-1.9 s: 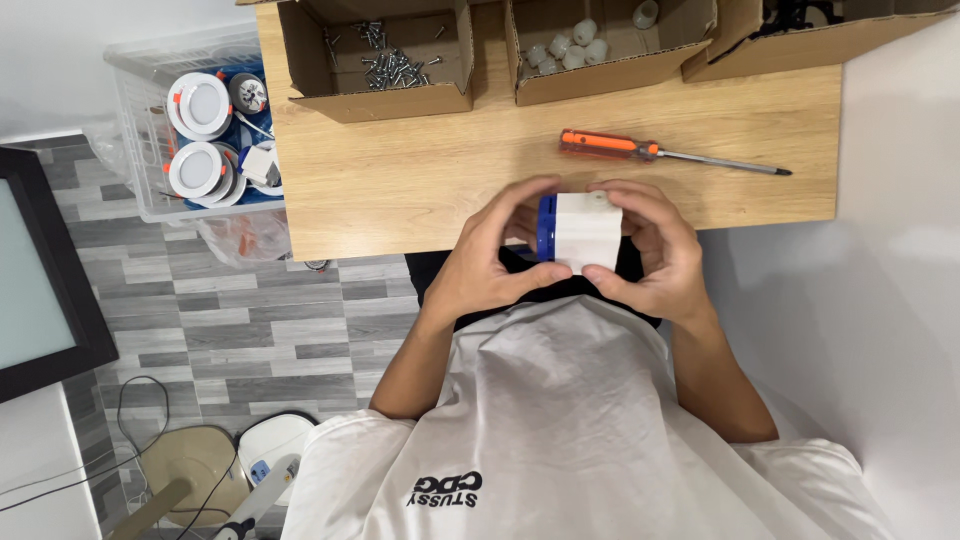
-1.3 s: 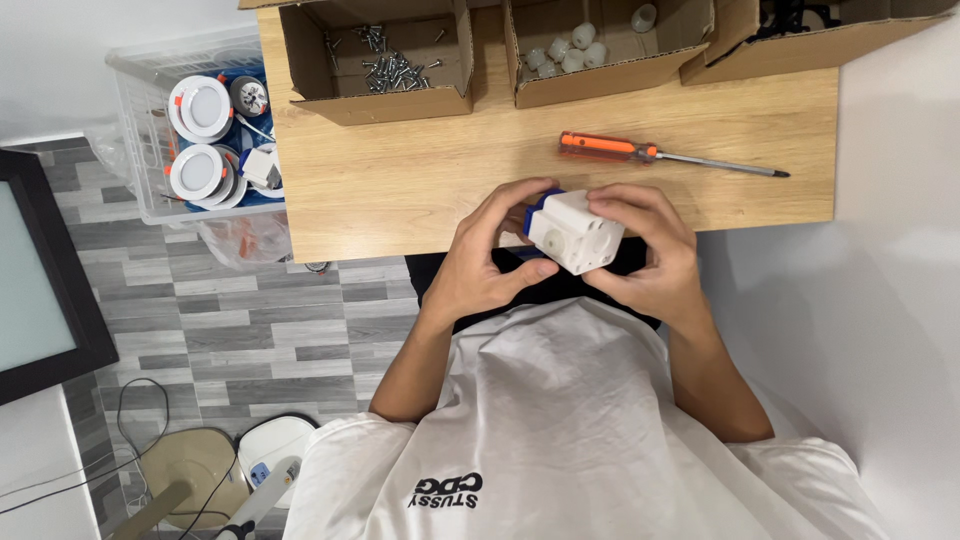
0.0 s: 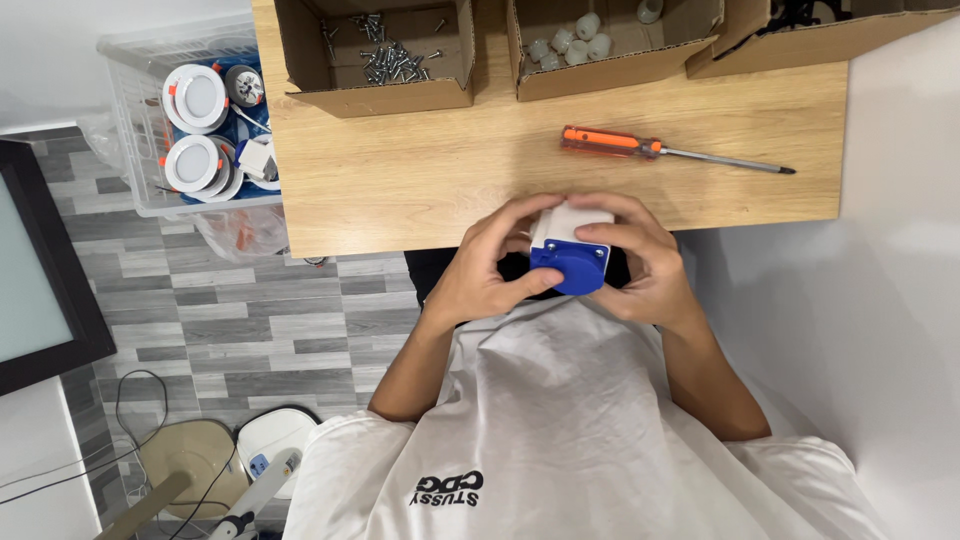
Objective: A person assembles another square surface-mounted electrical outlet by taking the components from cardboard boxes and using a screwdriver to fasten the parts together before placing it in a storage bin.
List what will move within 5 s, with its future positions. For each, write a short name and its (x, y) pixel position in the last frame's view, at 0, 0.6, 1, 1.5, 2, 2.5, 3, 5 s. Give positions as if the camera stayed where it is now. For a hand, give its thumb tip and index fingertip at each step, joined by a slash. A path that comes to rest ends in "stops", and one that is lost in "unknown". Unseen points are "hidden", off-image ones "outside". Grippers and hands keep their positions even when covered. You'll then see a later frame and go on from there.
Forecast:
assembled white outlet with blue lid: (571, 247) (572, 230) (565, 242) (552, 243) (500, 278) (389, 278) (250, 205) (228, 94)
left hand: (562, 279)/(557, 193) (569, 278)/(552, 198) (559, 283)/(546, 192) (537, 283)/(529, 210) (498, 330)/(496, 233) (369, 274)/(385, 262) (225, 196)/(234, 202) outside
right hand: (563, 280)/(578, 226) (580, 258)/(599, 176) (558, 273)/(584, 218) (565, 271)/(567, 199) (508, 310)/(474, 295) (540, 225)/(540, 199) (541, 217)/(538, 207) (550, 224)/(551, 215)

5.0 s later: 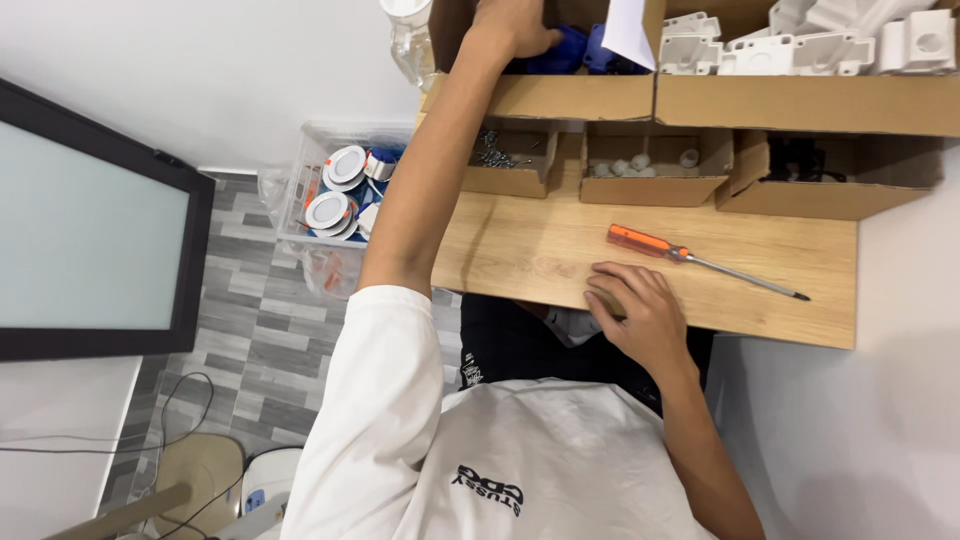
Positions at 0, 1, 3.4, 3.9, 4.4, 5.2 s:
black square gasket: hidden hidden hidden hidden (802, 194) (626, 289)

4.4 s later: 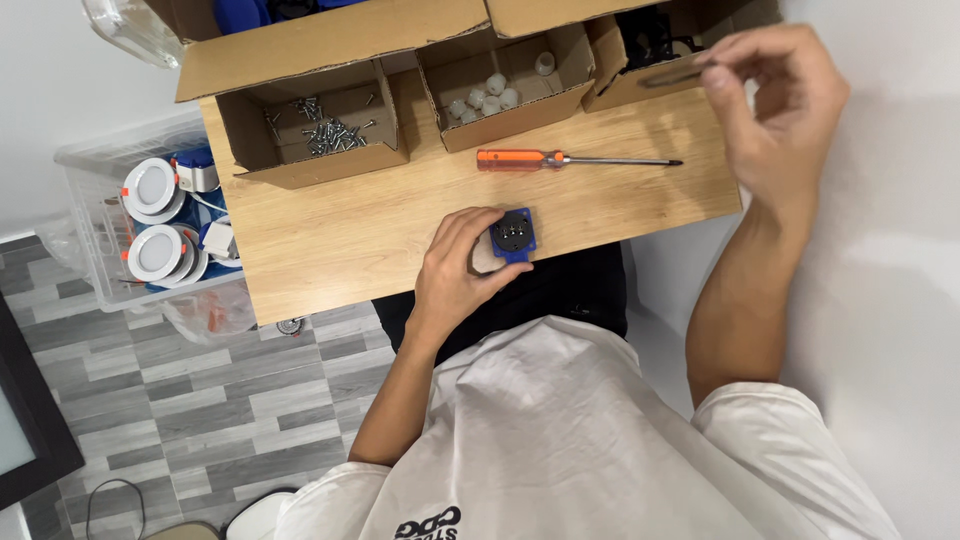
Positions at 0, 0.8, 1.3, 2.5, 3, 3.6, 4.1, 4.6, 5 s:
black square gasket: (675, 73) (528, 231) (522, 228) (514, 224) (514, 224) (518, 227) stops
left hand: (533, 267)/(502, 215) (492, 242)/(500, 248) (497, 240)/(505, 240) (502, 239)/(507, 232) (505, 240)/(508, 231) (506, 244)/(508, 234) (505, 243)/(504, 244) stops
right hand: (712, 60)/(724, 58) (554, 236)/(562, 211) (547, 245)/(549, 225) (541, 228)/(536, 227) (539, 227)/(535, 224) (534, 234)/(534, 228) (534, 236)/(530, 240) stops

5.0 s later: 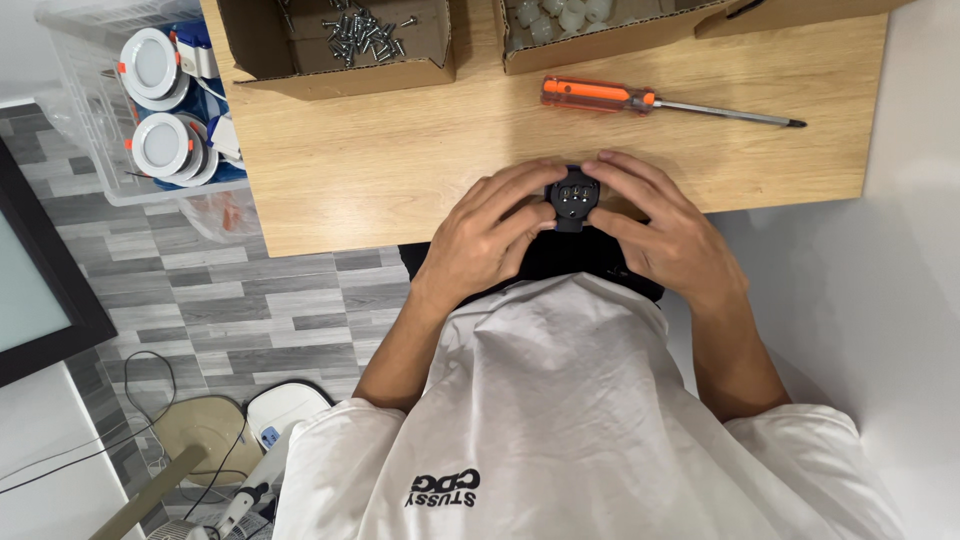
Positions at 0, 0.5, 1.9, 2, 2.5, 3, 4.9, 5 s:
blue socket cover with black core: (573, 197) (574, 201) (567, 207) (568, 207) (564, 207) (552, 194) (479, 163) (461, 165)
black square gasket: (573, 199) (574, 204) (568, 196) (569, 198) (566, 199) (552, 189) (481, 165) (463, 167)
left hand: (559, 218)/(557, 217) (578, 237)/(542, 224) (555, 208)/(555, 183) (553, 204)/(557, 185) (545, 199)/(548, 187) (527, 212)/(530, 182) (510, 209)/(462, 124) (501, 212)/(442, 124)
right hand: (597, 209)/(584, 218) (614, 207)/(605, 197) (595, 189)/(603, 181) (595, 188)/(604, 181) (594, 191)/(597, 179) (580, 204)/(584, 180) unknown

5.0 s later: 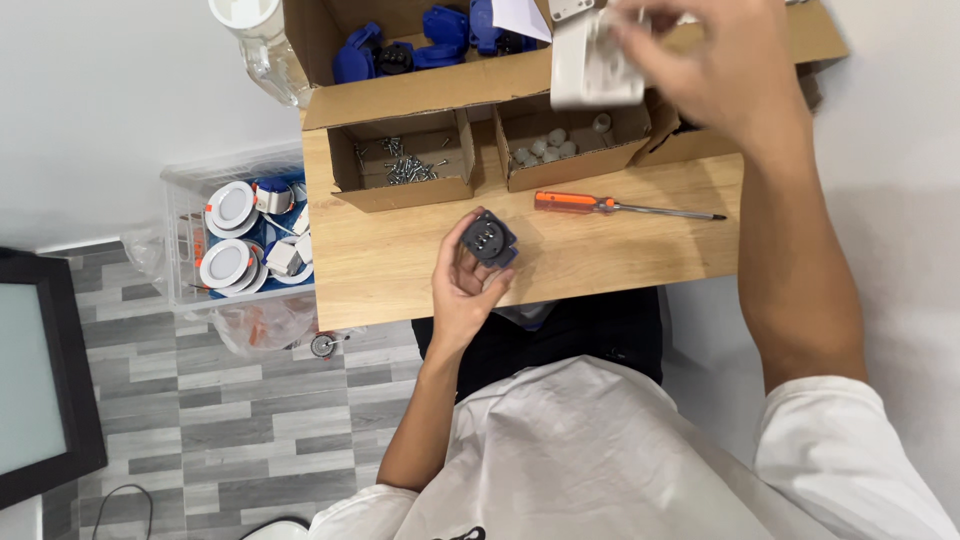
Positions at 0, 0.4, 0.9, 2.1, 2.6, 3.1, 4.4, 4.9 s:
blue socket cover with black core: (487, 240) (473, 274) (482, 275) (542, 268) (556, 271) stops
black square gasket: (489, 241) (473, 275) (479, 280) hidden hidden hidden hidden hidden
white square outlet housing: hidden (556, 261) (549, 280) (564, 272) (563, 273) (562, 274) (553, 277) (553, 277)
left hand: (518, 274)/(475, 213) (498, 307)/(444, 261) (455, 296)/(460, 248) (553, 296)/(534, 244) (565, 297)/(559, 251) (562, 297)/(559, 254) (567, 295)/(562, 262) (571, 299)/(559, 261)

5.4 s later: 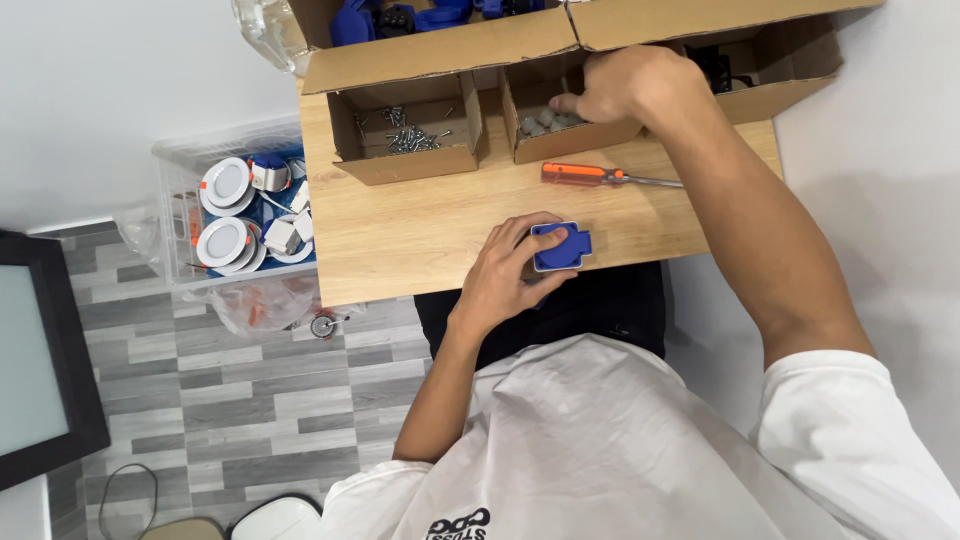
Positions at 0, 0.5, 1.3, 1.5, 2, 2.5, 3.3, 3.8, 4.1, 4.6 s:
blue socket cover with black core: (559, 246) (560, 250) (545, 247) (540, 241) (524, 227) (525, 226) (528, 223) (538, 245) (547, 255) (549, 240)
white square outlet housing: (558, 251) (560, 254) (554, 254) (549, 249) (534, 235) (530, 231) (532, 223) (539, 246) (548, 249) (551, 241)
small white cable gland: hidden hidden (619, 233) (607, 240) (584, 221) (574, 221) (571, 229) hidden hidden hidden
left hand: (574, 276)/(565, 232) (573, 280)/(564, 238) (567, 276)/(546, 229) (563, 269)/(536, 223) (552, 255)/(514, 210) (554, 251)/(520, 208) (552, 247)/(525, 205) (558, 263)/(539, 231) (560, 261)/(556, 247) (571, 258)/(547, 228)
right hand: (552, 99)/(603, 97) (555, 105)/(601, 96) (608, 239)/(603, 216) (597, 249)/(599, 228) (587, 225)/(575, 205) (581, 224)/(567, 210) (570, 230)/(568, 218) (580, 220)/(577, 235) (574, 202)/(588, 248) (581, 193)/(596, 165)

